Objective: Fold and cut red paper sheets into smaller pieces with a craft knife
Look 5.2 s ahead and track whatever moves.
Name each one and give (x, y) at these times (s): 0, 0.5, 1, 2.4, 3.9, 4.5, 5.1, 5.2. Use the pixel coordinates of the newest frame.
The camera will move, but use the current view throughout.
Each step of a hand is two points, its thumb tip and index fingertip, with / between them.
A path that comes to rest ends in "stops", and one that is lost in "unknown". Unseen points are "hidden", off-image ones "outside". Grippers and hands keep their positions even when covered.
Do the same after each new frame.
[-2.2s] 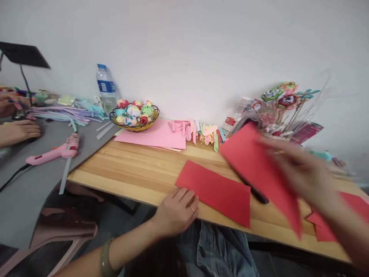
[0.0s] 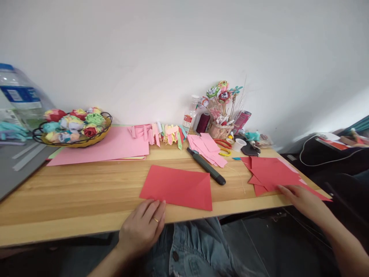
large red paper sheet: (277, 175) (281, 183) stops
folded red paper sheet: (178, 187) (178, 187) (173, 188) (162, 191) (168, 179) stops
dark green craft knife: (208, 167) (208, 167) (208, 167) (208, 167) (202, 226) (201, 229) (202, 224) (202, 224)
left hand: (162, 212)/(165, 201) (164, 215)/(166, 203) (167, 222)/(168, 201) (128, 224)/(143, 219) (182, 176)/(179, 160) stops
right hand: (278, 185)/(279, 188) (226, 201)/(221, 182) (188, 224)/(181, 205) (188, 201)/(179, 189) (227, 240)/(204, 225) (223, 245)/(202, 227) (221, 237)/(201, 218) (219, 237)/(200, 217)

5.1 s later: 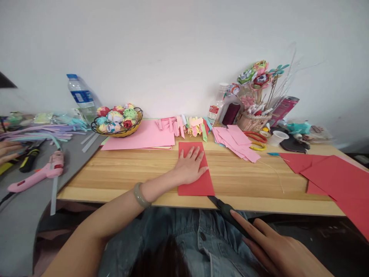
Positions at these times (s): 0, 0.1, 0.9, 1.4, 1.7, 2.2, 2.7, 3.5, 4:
dark green craft knife: (232, 216) (232, 216) (233, 215) (228, 203) (223, 190) (220, 178) (217, 169) (221, 158) (241, 168)
left hand: (208, 167)/(203, 153) (208, 168)/(204, 153) (209, 168)/(206, 154) (208, 167)/(203, 152) (205, 165)/(202, 152) (204, 165)/(201, 151) (204, 165)/(201, 152) (208, 166)/(204, 152) (199, 159)/(196, 149)
right hand: (253, 234)/(230, 211) (251, 233)/(228, 209) (250, 232)/(230, 207) (241, 216)/(227, 194) (233, 202)/(223, 183) (226, 189)/(220, 173) (221, 176)/(216, 162) (224, 164)/(221, 153) (200, 189)/(200, 171)

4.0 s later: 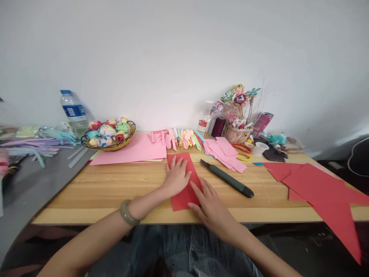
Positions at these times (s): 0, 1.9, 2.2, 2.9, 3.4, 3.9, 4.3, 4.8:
folded red paper sheet: (184, 183) (240, 157) (197, 187) (197, 197) (194, 192) (193, 162) stops
rectangular red paper piece: hidden (165, 144) (159, 143) (153, 145) stops
left hand: (189, 170)/(186, 161) (143, 131)/(139, 136) (149, 141)/(144, 133) (187, 209)/(180, 223) (187, 186)/(178, 167) (190, 154)/(179, 157) (189, 154)/(186, 154) (185, 151)/(181, 153)
right hand: (190, 202)/(191, 183) (274, 172)/(275, 168) (212, 214)/(201, 206) (215, 206)/(208, 186) (204, 191)/(203, 174) (201, 157)/(198, 151) (198, 155)/(197, 158) (199, 154)/(197, 154)

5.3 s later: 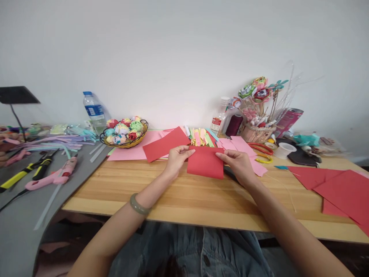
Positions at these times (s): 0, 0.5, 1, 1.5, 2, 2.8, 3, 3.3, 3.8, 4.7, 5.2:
folded red paper sheet: (206, 162) (206, 163) (207, 164) (207, 163) (207, 162) (208, 162) (208, 161) (208, 162) (209, 161) (206, 167) (203, 183)
left hand: (196, 151)/(193, 151) (197, 151)/(195, 152) (197, 151)/(195, 155) (197, 151)/(195, 154) (197, 151)/(195, 153) (198, 153)/(196, 150) (198, 153)/(196, 149) (198, 153)/(195, 149) (198, 153)/(198, 150) (196, 157)/(193, 154) (186, 174)/(188, 180)
right hand: (216, 154)/(217, 160) (217, 154)/(220, 160) (218, 154)/(219, 157) (218, 156)/(224, 163) (218, 154)/(227, 163) (219, 154)/(225, 161) (219, 153)/(225, 161) (219, 153)/(227, 161) (221, 152)/(227, 161) (219, 164)/(222, 167) (216, 201)/(210, 200)

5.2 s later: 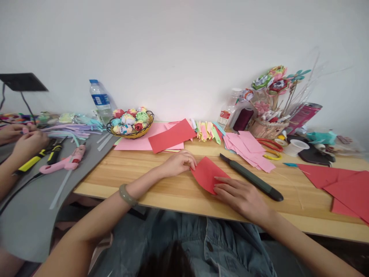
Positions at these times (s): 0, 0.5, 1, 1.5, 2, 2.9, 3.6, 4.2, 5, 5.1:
dark green craft knife: (253, 178) (253, 178) (253, 178) (253, 178) (253, 178) (249, 175) (251, 200) (250, 204) (245, 205) (245, 205)
left hand: (191, 166)/(194, 172) (194, 166)/(195, 172) (207, 172)/(213, 170) (208, 177)/(216, 170) (208, 171)/(212, 161) (216, 180)/(217, 166) (219, 176)/(218, 160) unknown
right hand: (222, 193)/(215, 193) (207, 199)/(203, 192) (208, 208)/(203, 193) (213, 196)/(216, 176) (205, 178)/(208, 160) (248, 184)/(247, 171) (264, 211)/(249, 192) (263, 213)/(246, 196) (251, 211)/(238, 193) (251, 212)/(238, 193)

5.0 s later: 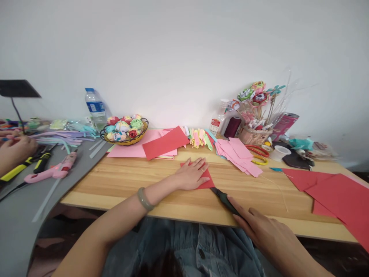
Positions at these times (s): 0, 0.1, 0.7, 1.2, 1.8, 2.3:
dark green craft knife: (234, 209) (234, 209) (231, 204) (226, 191) (221, 171) (229, 170)
right hand: (240, 215)/(228, 197) (240, 216)/(228, 197) (238, 213)/(229, 194) (229, 197)/(223, 181) (223, 175)/(221, 164) (233, 176)/(230, 164)

